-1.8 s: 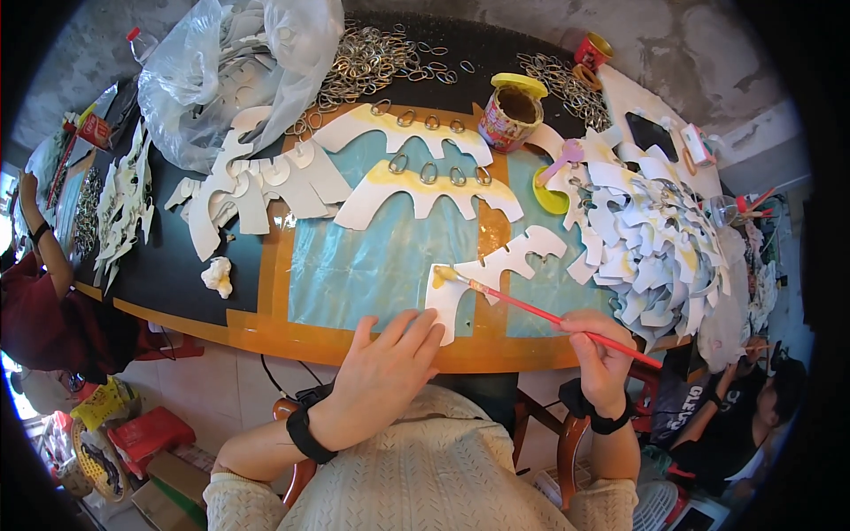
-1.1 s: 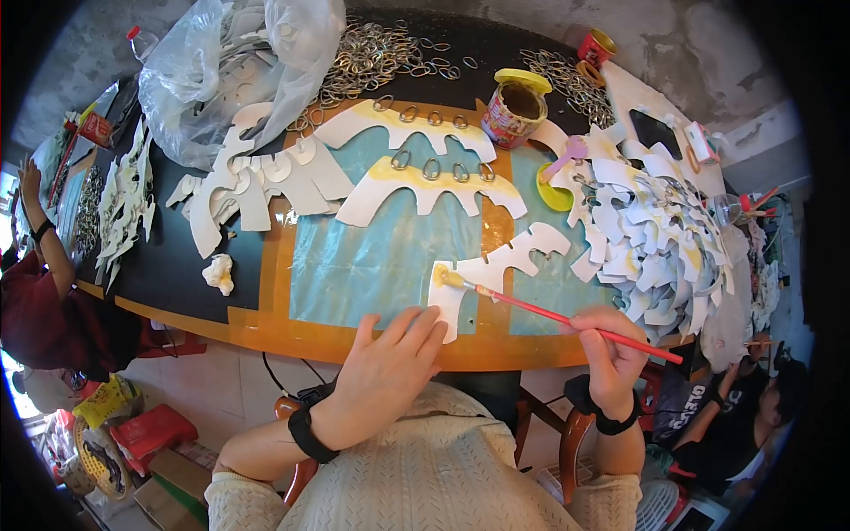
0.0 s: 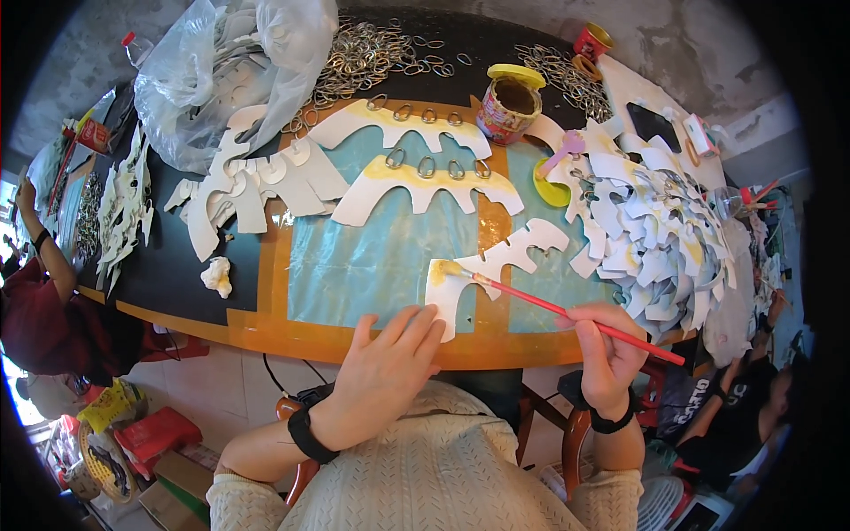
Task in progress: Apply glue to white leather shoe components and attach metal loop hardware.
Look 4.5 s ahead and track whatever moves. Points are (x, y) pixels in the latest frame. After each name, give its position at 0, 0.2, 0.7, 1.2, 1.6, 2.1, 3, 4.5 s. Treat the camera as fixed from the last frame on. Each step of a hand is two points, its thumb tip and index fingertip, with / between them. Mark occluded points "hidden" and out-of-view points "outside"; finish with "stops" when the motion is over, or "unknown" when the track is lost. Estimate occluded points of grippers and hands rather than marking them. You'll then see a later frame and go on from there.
red-handled glue brush: (563, 312) (557, 316) (559, 326) (581, 316) (588, 319) (575, 323) (584, 318) (555, 339)
right hand: (579, 324)/(568, 317) (575, 325)/(566, 318) (576, 330)/(564, 325) (592, 329)/(583, 324) (604, 327)/(596, 321) (592, 332)/(583, 326) (595, 328)/(589, 319) (561, 343)/(556, 340)

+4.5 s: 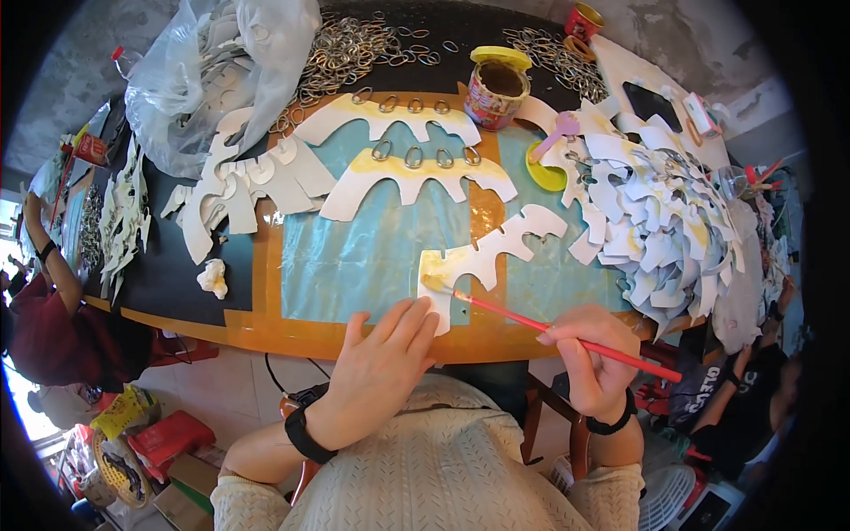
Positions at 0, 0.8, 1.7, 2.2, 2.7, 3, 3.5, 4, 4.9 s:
red-handled glue brush: (552, 331) (572, 310) (578, 317) (597, 308) (629, 290) (675, 255) (629, 131) (568, 67) (623, 108)
right hand: (559, 335)/(553, 332) (583, 320)/(577, 314) (591, 326)/(582, 323) (612, 319)/(603, 309) (687, 328)/(675, 311) (728, 332)/(726, 306) (629, 137)/(618, 122) (555, 64)/(551, 64) (628, 117)/(615, 112)

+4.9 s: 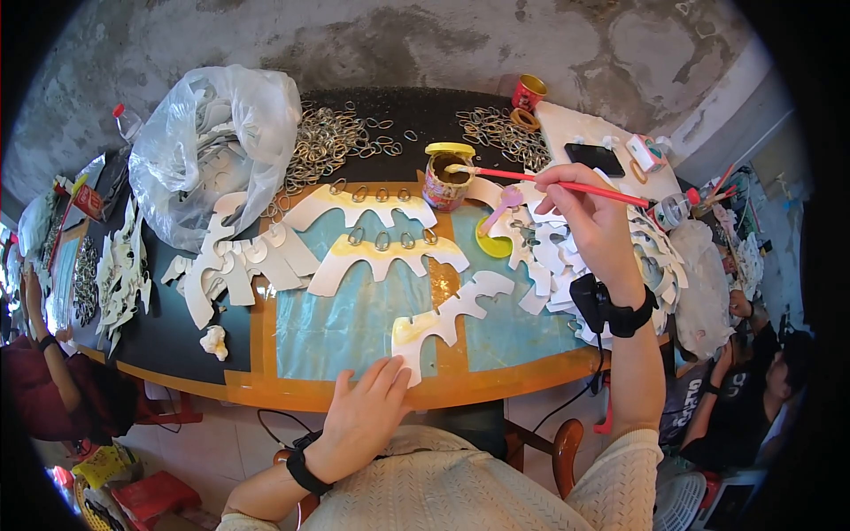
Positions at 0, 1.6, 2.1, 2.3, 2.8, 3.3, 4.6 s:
red-handled glue brush: (547, 181) (581, 194) (664, 140) (686, 142) (560, 357) (516, 376) (515, 367)
right hand: (551, 188)/(541, 185) (600, 251)/(595, 245) (666, 211)/(664, 196) (692, 227)/(690, 208) (592, 411)/(594, 397) (532, 394)/(525, 383) (531, 380)/(523, 370)

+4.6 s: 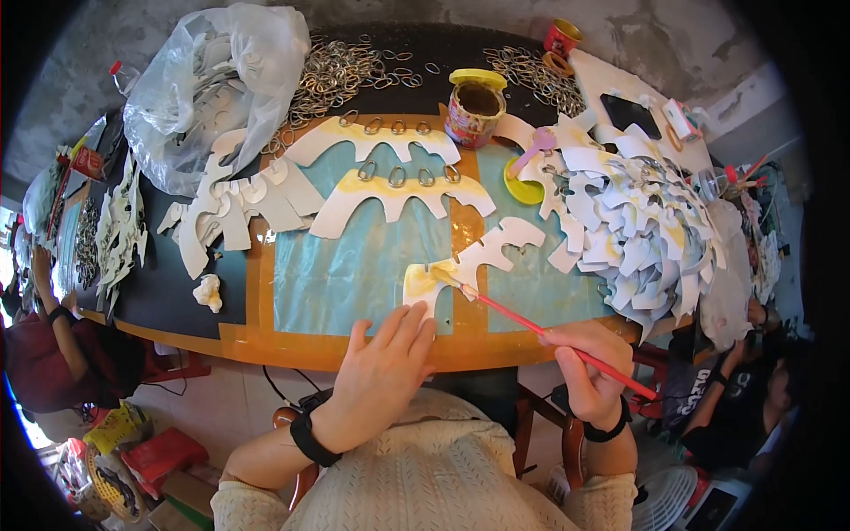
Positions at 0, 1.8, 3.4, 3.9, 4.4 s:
red-handled glue brush: (542, 333) (570, 325) (578, 311) stops
right hand: (558, 350)/(551, 338) (580, 342)/(574, 332) (594, 319)/(587, 308) stops

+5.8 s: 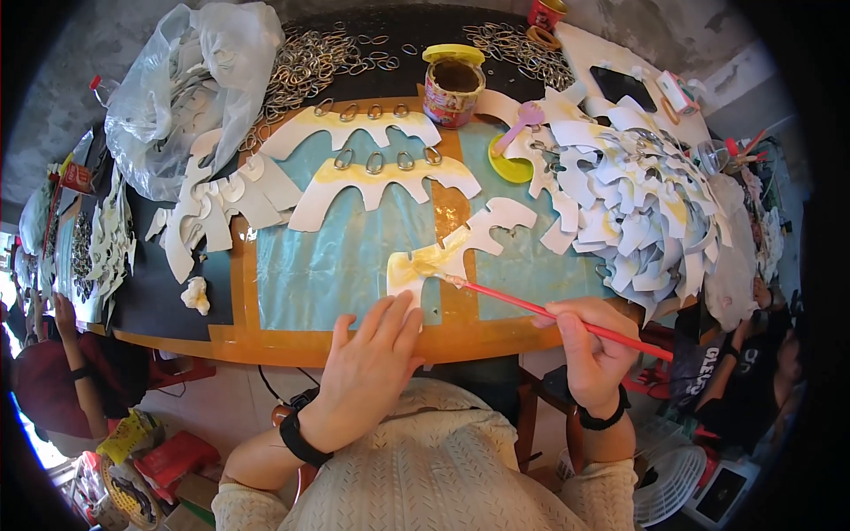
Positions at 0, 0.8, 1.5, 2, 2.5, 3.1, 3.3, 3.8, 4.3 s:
red-handled glue brush: (545, 312) (560, 307) (574, 295) (573, 287) (573, 305) (591, 281) (576, 305) (635, 241) (555, 81)
right hand: (566, 314)/(554, 311) (581, 311)/(569, 307) (592, 297)/(582, 292) (587, 291)/(579, 285) (598, 303)/(586, 298) (606, 288)/(600, 280) (586, 314)/(583, 302) (666, 272)/(655, 252) (545, 77)/(533, 68)

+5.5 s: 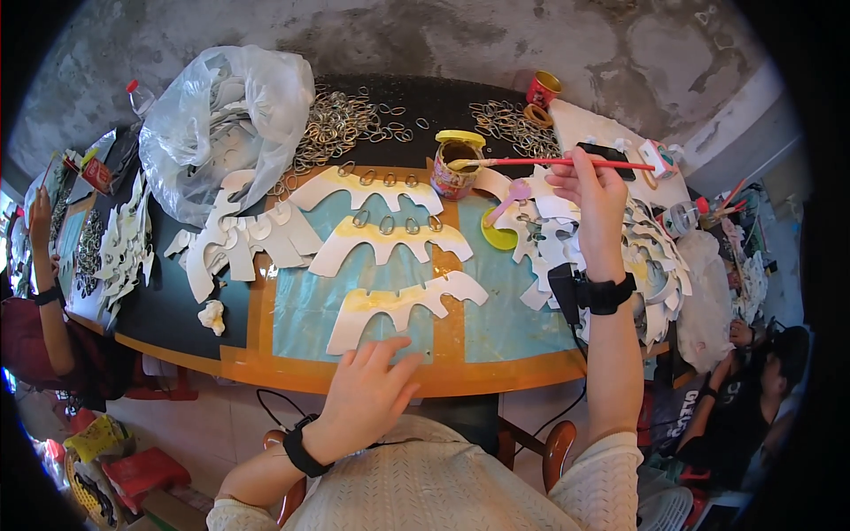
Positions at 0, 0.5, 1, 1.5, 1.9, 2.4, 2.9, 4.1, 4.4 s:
red-handled glue brush: (551, 162) (560, 190) (558, 204) (583, 176) (630, 131) (609, 234) (516, 338) (529, 336) (529, 331)
right hand: (576, 148)/(563, 155) (584, 196)/(567, 190) (573, 218)/(562, 205) (621, 224)/(608, 199) (669, 203)/(657, 164) (676, 293)/(662, 267) (539, 357)/(530, 346) (547, 350)/(538, 341) (543, 342)/(535, 333)

